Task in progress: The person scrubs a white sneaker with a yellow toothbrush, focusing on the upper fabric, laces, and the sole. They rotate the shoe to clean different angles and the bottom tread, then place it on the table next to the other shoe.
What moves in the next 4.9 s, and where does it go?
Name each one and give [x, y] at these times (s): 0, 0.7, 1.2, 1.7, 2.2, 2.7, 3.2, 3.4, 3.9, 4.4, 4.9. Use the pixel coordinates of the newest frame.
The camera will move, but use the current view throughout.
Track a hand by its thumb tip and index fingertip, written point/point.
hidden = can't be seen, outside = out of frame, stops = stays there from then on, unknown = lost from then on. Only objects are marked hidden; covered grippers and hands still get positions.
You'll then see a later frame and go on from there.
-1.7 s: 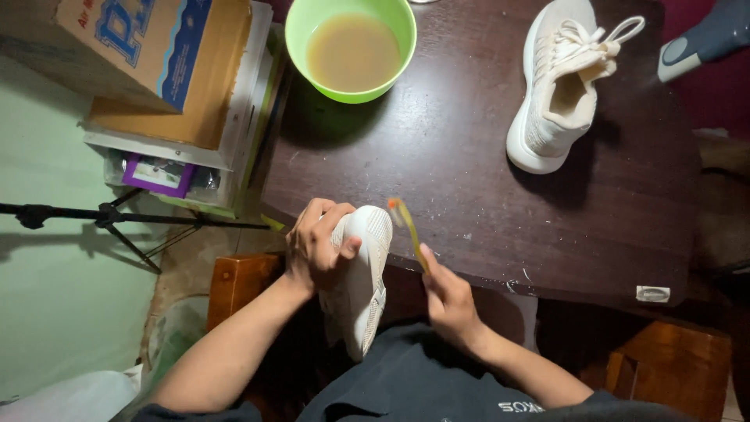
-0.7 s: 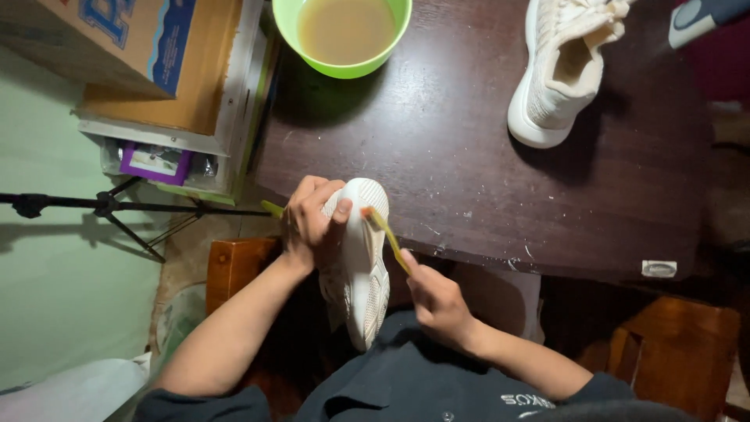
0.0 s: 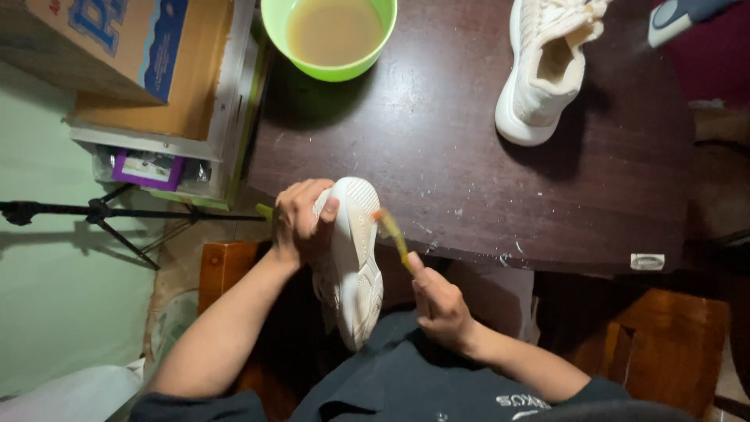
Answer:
white knit sneaker: [349, 260] [354, 259] [352, 257] [345, 255] [358, 278] [362, 277] [348, 285] [348, 285] [345, 291] [313, 281] [452, 165]
yellow toothbrush: [400, 243] [388, 246] [390, 224] [383, 193] [382, 189] [395, 187] [403, 224] [392, 200] [413, 133] [554, 164] [593, 179]
left hand: [334, 202]/[336, 195] [336, 193]/[332, 195] [279, 186]/[304, 201] [284, 171]/[296, 188] [292, 170]/[300, 182] [293, 159]/[298, 163] [302, 167]/[304, 158] [307, 168]/[311, 152] [313, 183]/[324, 144] [278, 191]/[318, 118] [433, 272]/[492, 234]
right hand: [417, 286]/[414, 259] [415, 288]/[405, 260] [422, 274]/[404, 247] [434, 222]/[402, 217] [434, 214]/[411, 218] [441, 208]/[411, 205] [444, 221]/[423, 226] [429, 220]/[404, 217] [447, 181]/[427, 148] [546, 213]/[561, 177] [582, 226]/[599, 192]

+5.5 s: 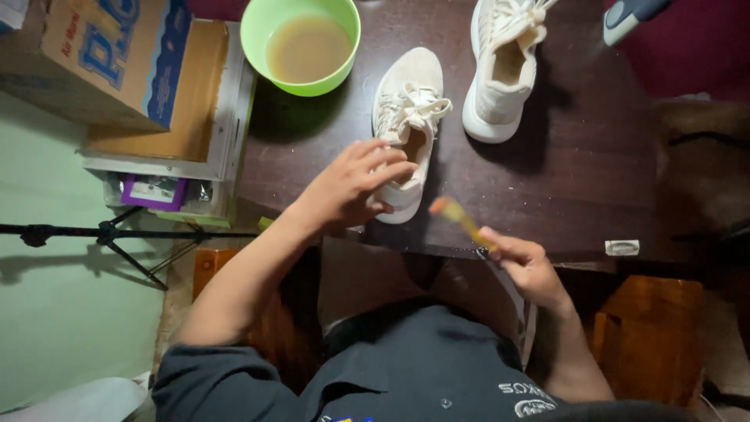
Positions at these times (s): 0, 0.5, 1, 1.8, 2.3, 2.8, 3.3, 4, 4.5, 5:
white knit sneaker: [405, 131] [401, 140] [397, 138] [413, 134] [431, 130] [448, 126] [450, 123] [426, 160] [418, 160] [415, 133]
yellow toothbrush: [466, 225] [427, 242] [413, 245] [449, 255] [463, 238] [444, 253] [479, 265] [457, 257] [463, 234] [460, 201]
left hand: [389, 215]/[411, 172] [388, 194]/[398, 180] [390, 194]/[397, 181] [440, 197]/[435, 184] [476, 197]/[458, 185] [507, 193]/[495, 174] [513, 204]/[496, 186] [442, 209]/[434, 184] [421, 206]/[414, 182] [396, 166]/[390, 146]
right hand: [499, 256]/[487, 229] [471, 282]/[438, 248] [456, 291]/[441, 240] [504, 288]/[469, 254] [504, 277]/[482, 250] [495, 284]/[482, 275] [521, 308]/[510, 291] [510, 284]/[496, 264] [511, 287]/[481, 262] [493, 224]/[477, 207]

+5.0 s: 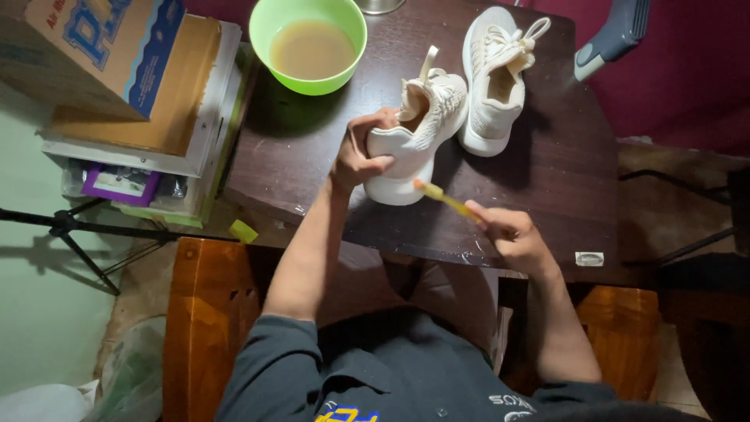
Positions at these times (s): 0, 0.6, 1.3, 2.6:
white knit sneaker: [416, 134] [403, 133] [394, 142] [375, 159]
yellow toothbrush: [451, 203] [417, 211] [419, 187] [421, 180]
left hand: [396, 163]/[390, 144] [361, 166]/[358, 148] [335, 164]/[330, 164] [312, 174]/[306, 160]
right hand: [480, 227]/[467, 209] [478, 244]/[439, 223] [456, 224]/[441, 192] [457, 229]/[437, 198]

